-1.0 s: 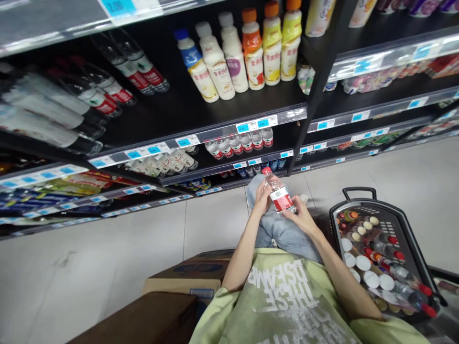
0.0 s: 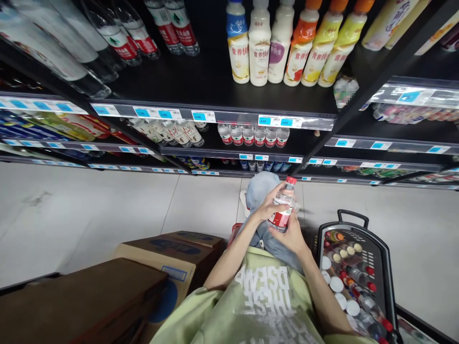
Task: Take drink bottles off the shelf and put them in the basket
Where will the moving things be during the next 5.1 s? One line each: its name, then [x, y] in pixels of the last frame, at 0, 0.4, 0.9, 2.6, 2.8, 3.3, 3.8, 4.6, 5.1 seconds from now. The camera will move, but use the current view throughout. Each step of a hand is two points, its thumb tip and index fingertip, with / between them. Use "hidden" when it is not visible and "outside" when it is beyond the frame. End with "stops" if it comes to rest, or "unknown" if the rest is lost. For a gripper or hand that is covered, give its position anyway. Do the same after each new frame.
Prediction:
small water bottle with red cap and label: [283, 205] [279, 204] [278, 211] [286, 220] [291, 219] stops
left hand: [288, 208]/[287, 182] [281, 204]/[281, 180] [281, 221]/[282, 187] [299, 231]/[293, 203] [299, 228]/[297, 200] [294, 222]/[292, 195] [289, 225]/[290, 197] [291, 224]/[290, 196] [286, 224]/[290, 196]
right hand: [268, 227]/[280, 206] [268, 226]/[279, 203] [268, 233]/[277, 208] [271, 239]/[274, 222] [281, 235]/[281, 217] [282, 233]/[279, 213] [277, 235]/[277, 216] stops

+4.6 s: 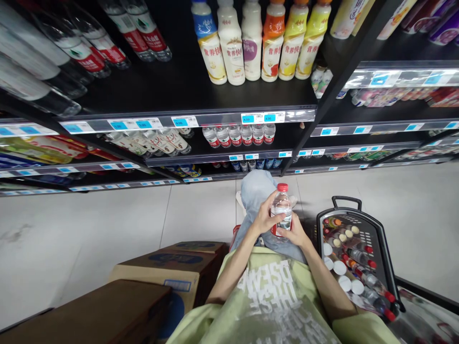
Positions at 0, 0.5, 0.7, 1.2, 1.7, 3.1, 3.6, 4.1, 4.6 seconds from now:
small water bottle with red cap and label: [281, 210] [284, 211] [286, 211] [291, 208] [285, 207] stops
left hand: [286, 216]/[282, 190] [281, 217]/[282, 190] [294, 221]/[286, 191] [283, 205]/[283, 198] [295, 217]/[289, 197] [286, 221]/[286, 195] [294, 224]/[290, 201] [293, 221]/[289, 196] [292, 220]/[288, 196]
right hand: [276, 229]/[273, 212] [276, 229]/[276, 212] [277, 233]/[277, 215] [285, 223]/[282, 211] [278, 228]/[277, 215] [274, 236]/[273, 216] [277, 233]/[276, 221] [276, 230]/[275, 219] [276, 230]/[275, 218]

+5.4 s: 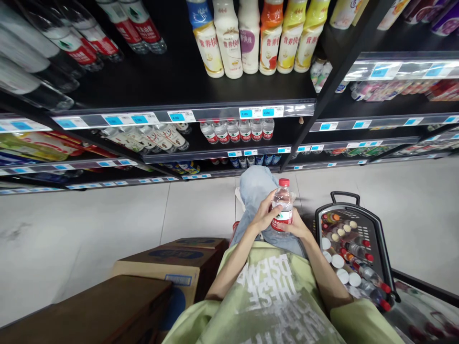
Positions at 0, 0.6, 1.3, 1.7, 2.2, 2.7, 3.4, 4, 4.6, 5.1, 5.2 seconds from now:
small water bottle with red cap and label: [283, 206] [278, 209] [256, 191] [200, 246] [192, 237] [188, 225] [186, 226] [182, 234] [176, 238] [187, 229] [188, 229]
left hand: [284, 207]/[284, 189] [277, 196]/[279, 184] [241, 185]/[270, 139] [148, 299]/[200, 218] [157, 284]/[188, 216] [173, 265]/[190, 202] [179, 263]/[192, 206] [204, 289]/[200, 228] [161, 250]/[196, 217] [185, 274]/[195, 213] [191, 278]/[196, 213]
right hand: [275, 224]/[273, 212] [265, 234]/[286, 211] [218, 231]/[286, 188] [182, 276]/[234, 239] [181, 267]/[218, 230] [182, 255]/[211, 219] [181, 255]/[208, 217] [185, 258]/[203, 234] [177, 260]/[197, 237] [181, 257]/[209, 222] [181, 259]/[211, 223]

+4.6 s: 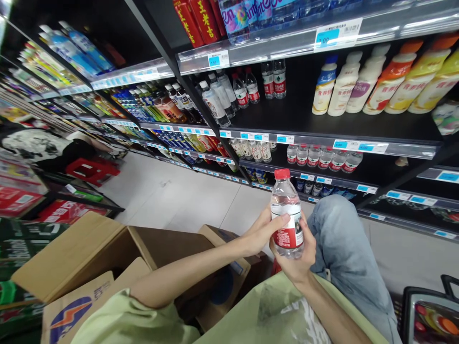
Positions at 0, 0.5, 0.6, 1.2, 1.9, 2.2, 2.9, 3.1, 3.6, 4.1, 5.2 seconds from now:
left hand: [291, 216]/[300, 208] [294, 243]/[298, 205] [295, 249]/[298, 205] [300, 227]/[295, 208] [289, 224]/[296, 201] [296, 252]/[296, 204] [290, 211]/[291, 208] [286, 211]/[294, 205] [296, 253]/[298, 205] [303, 243]/[297, 212] [293, 245]/[296, 203]
right hand: [272, 235]/[304, 222] [278, 234]/[309, 216] [278, 235]/[309, 218] [274, 233]/[304, 219] [277, 232]/[307, 216] [279, 235]/[309, 218] [270, 236]/[301, 221] [274, 233]/[305, 220] [276, 236]/[310, 220] [276, 235]/[305, 219] [279, 231]/[309, 214]

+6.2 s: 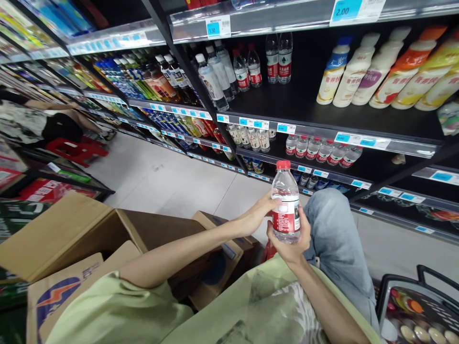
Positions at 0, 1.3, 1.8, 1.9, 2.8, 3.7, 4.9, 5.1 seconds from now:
left hand: [285, 198]/[293, 194] [286, 198]/[290, 200] [283, 209]/[292, 192] [283, 218]/[293, 193] [290, 207]/[289, 201] [287, 227]/[292, 194] [278, 199]/[284, 197] [280, 208]/[286, 198]

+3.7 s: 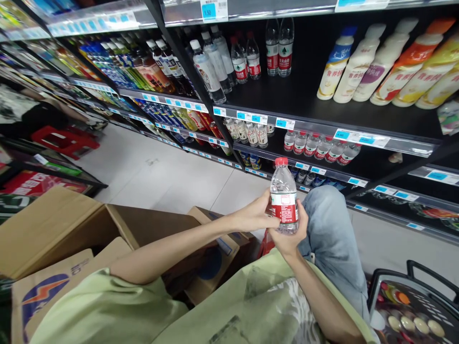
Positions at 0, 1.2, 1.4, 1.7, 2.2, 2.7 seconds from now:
left hand: [283, 225]/[290, 192] [275, 196]/[281, 195] [277, 206]/[283, 195] [278, 223]/[285, 195] [288, 219]/[288, 200] [281, 191]/[286, 193]

